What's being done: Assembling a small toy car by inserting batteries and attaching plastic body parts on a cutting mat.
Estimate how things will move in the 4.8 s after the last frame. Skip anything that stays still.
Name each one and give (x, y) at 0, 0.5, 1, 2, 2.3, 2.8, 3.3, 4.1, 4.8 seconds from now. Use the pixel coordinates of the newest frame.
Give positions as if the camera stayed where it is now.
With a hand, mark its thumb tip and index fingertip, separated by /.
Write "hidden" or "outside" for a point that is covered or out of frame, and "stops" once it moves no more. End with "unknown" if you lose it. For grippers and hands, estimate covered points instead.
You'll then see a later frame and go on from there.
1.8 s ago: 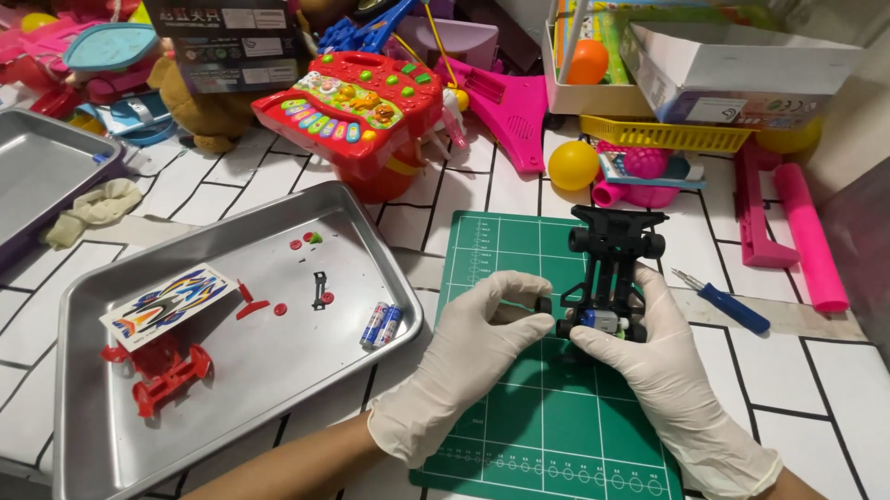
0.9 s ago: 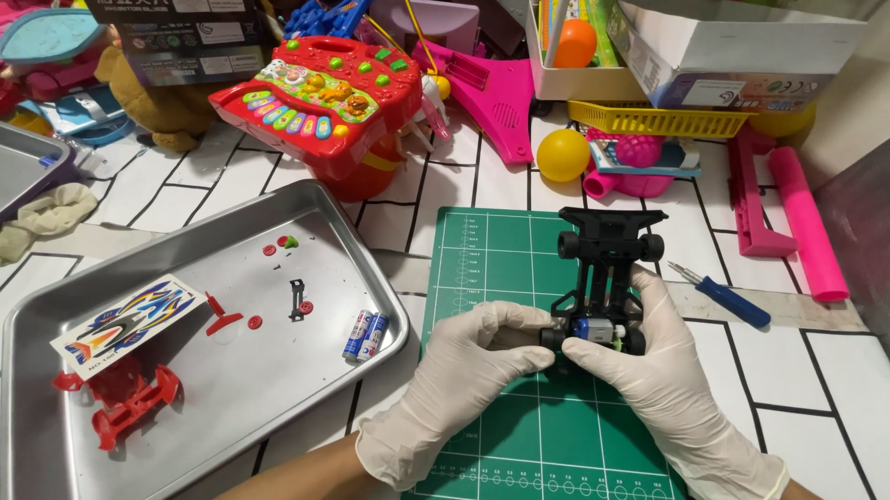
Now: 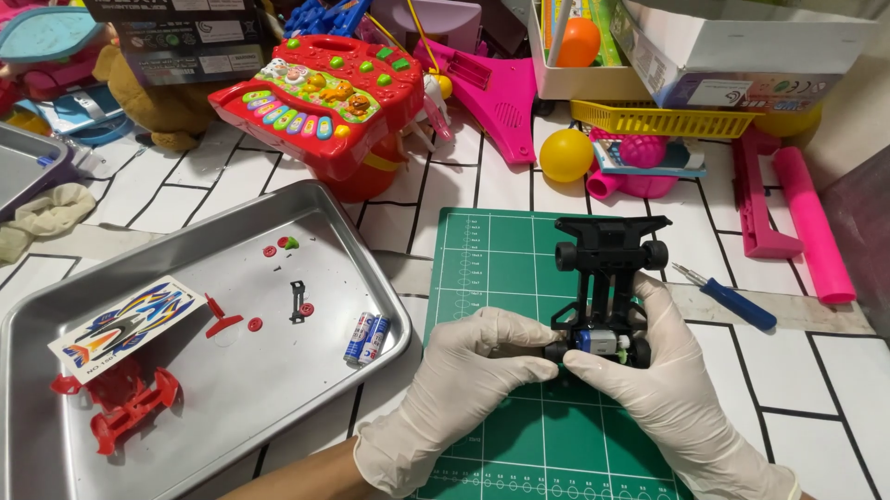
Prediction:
left hand: (554, 372)/(548, 337) (556, 377)/(549, 338) (557, 381)/(547, 342) (558, 383)/(549, 335) (552, 375)/(547, 333) (557, 382)/(552, 345) (555, 395)/(544, 348) (553, 373)/(550, 331) (549, 387)/(542, 354)
right hand: (567, 351)/(596, 270) (564, 355)/(594, 276) (563, 358)/(593, 275) (566, 354)/(599, 274) (567, 357)/(601, 270) (568, 364)/(600, 280) (564, 370)/(598, 286) (571, 353)/(596, 276) (566, 370)/(595, 290)

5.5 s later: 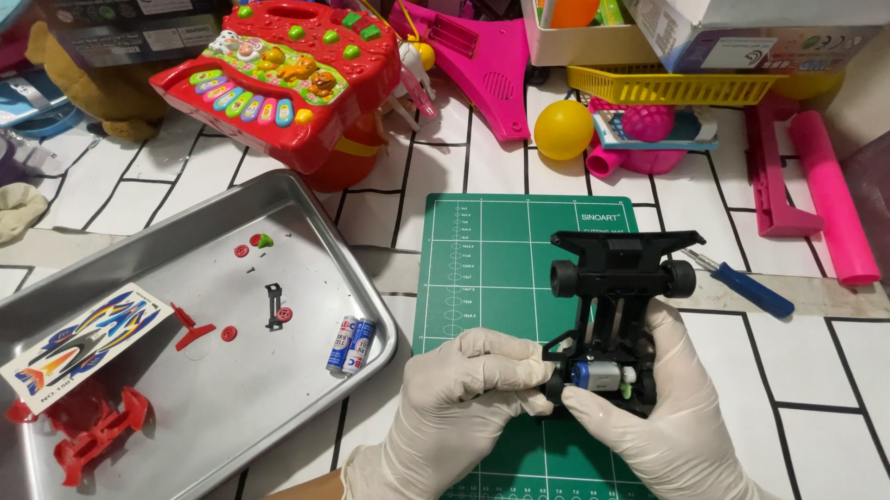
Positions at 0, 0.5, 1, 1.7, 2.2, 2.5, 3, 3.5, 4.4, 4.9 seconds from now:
black toy car chassis: (609, 321) (610, 318) (605, 308) (555, 311) (539, 323) (542, 329) (543, 333) (548, 343) (545, 354) (544, 355)
left hand: (536, 394)/(537, 367) (540, 397)/(534, 367) (551, 389)/(541, 360) (533, 343)/(512, 278) (521, 336)/(506, 271) (523, 339)/(515, 274) (523, 342)/(527, 277) (529, 359)/(508, 276) (529, 372)/(518, 287) (496, 308)/(496, 283)
right hand: (564, 388)/(600, 292) (561, 387)/(603, 285) (575, 379)/(596, 283) (566, 376)/(565, 277) (586, 343)/(596, 279) (557, 385)/(563, 309) (555, 376)/(562, 300) (564, 362)/(569, 291) (593, 351)/(572, 300) (584, 350)/(571, 305)

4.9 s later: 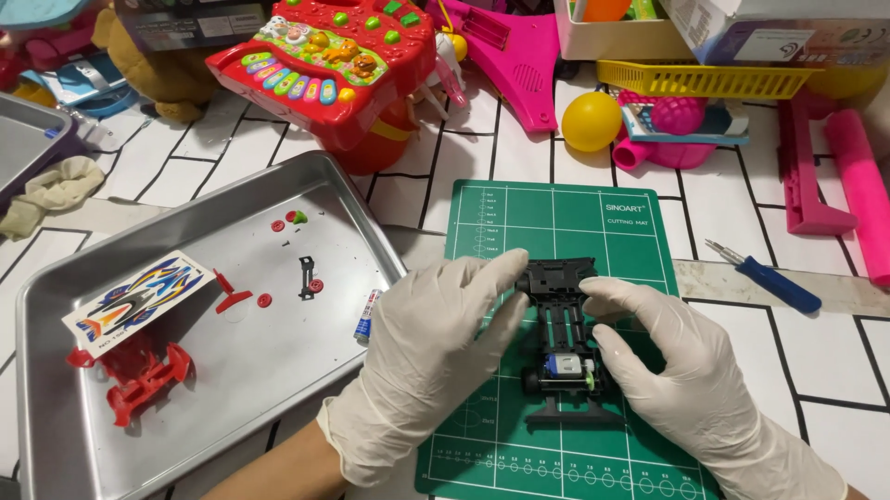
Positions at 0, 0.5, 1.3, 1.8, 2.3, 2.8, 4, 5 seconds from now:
blue and white AA battery: (367, 315) hidden hidden (543, 320) (592, 303) (578, 322) (566, 319) (565, 318)
left hand: (516, 282)/(517, 256) (374, 309)/(384, 292) (361, 311)/(371, 321) (547, 286)/(550, 272) (579, 288)/(580, 258) (551, 403)/(563, 337) (558, 407)/(565, 348) (561, 410)/(547, 307)
right hand: (601, 331)/(589, 285) (603, 329)/(591, 282) (605, 323)/(598, 275) (580, 366)/(592, 313) (611, 336)/(598, 300) (595, 347)/(575, 313) (585, 342)/(574, 324) (585, 348)/(563, 338)

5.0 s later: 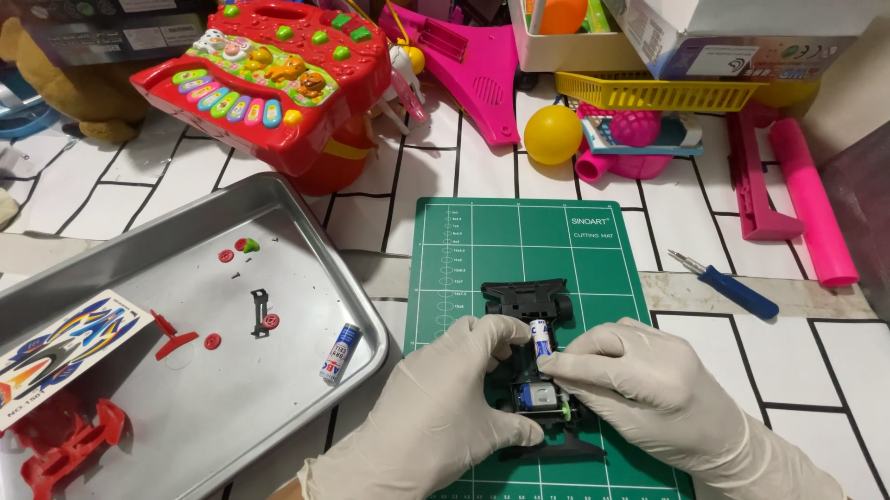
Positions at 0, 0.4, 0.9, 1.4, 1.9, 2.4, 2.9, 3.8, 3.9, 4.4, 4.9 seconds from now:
blue and white AA battery: (339, 354) (339, 354) (337, 350) (335, 346) (374, 303) (543, 365) (561, 351) (580, 351) (576, 349) (553, 346) (536, 353)
left hand: (544, 444)/(523, 333) (544, 448)/(527, 330) (491, 353)/(468, 318) (330, 379)/(328, 337) (378, 323)/(400, 293) (547, 360)/(546, 319) (567, 386)/(557, 304) (556, 363)/(560, 322) (551, 354)/(552, 318) (543, 355)/(552, 328) (555, 404)/(571, 384)
right hand: (564, 377)/(542, 368) (566, 380)/(545, 371) (568, 381)/(546, 367) (580, 373)/(554, 358) (600, 367)/(576, 344) (568, 401)/(565, 325) (557, 403)/(571, 331) (607, 372)/(594, 333) (600, 368)/(589, 334) (583, 385)/(579, 344) (563, 395)/(560, 401)

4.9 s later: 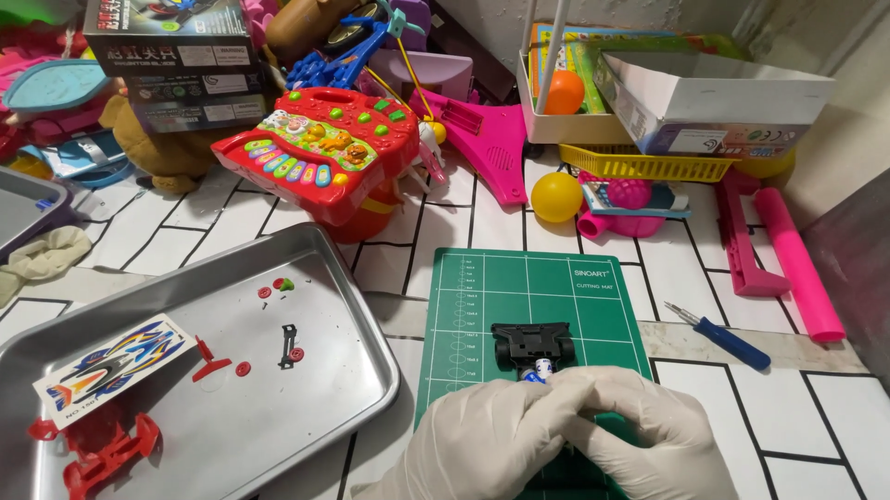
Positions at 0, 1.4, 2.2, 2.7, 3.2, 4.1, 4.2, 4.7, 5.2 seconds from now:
black toy car chassis: (538, 389) (532, 414) (535, 412) (545, 401) (546, 397) (545, 397) stops
blue and white AA battery: (534, 382) (522, 401) (532, 396) (538, 386) (536, 382) stops
left hand: (551, 428)/(566, 410) (503, 379)/(506, 317) (521, 387)/(515, 316) (534, 410)/(516, 317) (524, 409)/(520, 316) (522, 405)/(519, 313) (522, 404)/(515, 305) (532, 387)/(490, 282) (540, 386)/(527, 315)
right hand: (558, 421)/(556, 427) (528, 442)/(523, 418) (557, 440)/(533, 410) (563, 417)/(541, 394) (561, 410)/(541, 396) (569, 414)/(539, 390) (578, 415)/(538, 391) (597, 430)/(534, 401) (575, 419)/(538, 411)

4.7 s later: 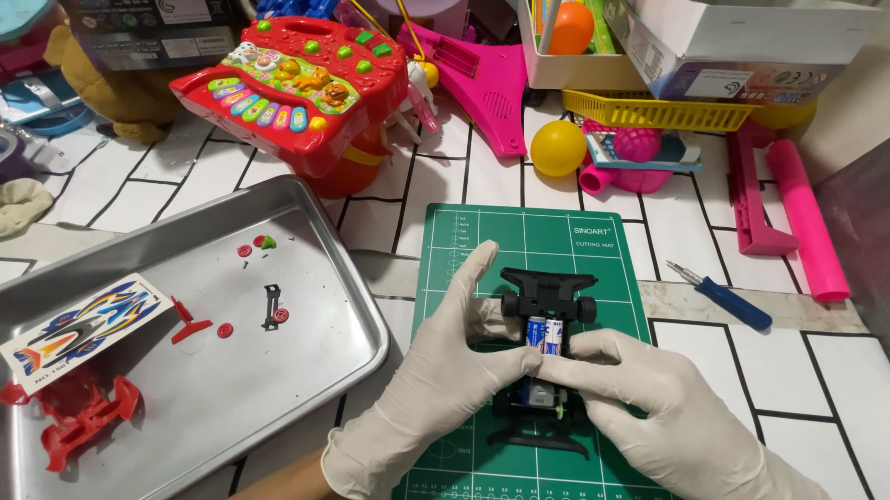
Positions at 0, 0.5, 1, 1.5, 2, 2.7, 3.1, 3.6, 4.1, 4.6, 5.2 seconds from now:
left hand: (535, 355)/(492, 243) (545, 355)/(531, 279) (537, 358)/(534, 349) (533, 354)/(526, 347) (535, 355)/(509, 355) (534, 357)/(504, 357) (534, 357)/(504, 357) (535, 356)/(508, 356) (537, 355)/(505, 359) (537, 354)/(510, 357) (540, 346)/(542, 328)
right hand: (600, 397)/(536, 367) (579, 387)/(540, 379) (575, 392)/(538, 377) (574, 387)/(531, 370) (578, 383)/(535, 372) (578, 386)/(535, 374) (577, 387)/(535, 375) (577, 389)/(536, 374) (579, 388)/(537, 375) (581, 387)/(537, 374) (606, 396)/(557, 388)

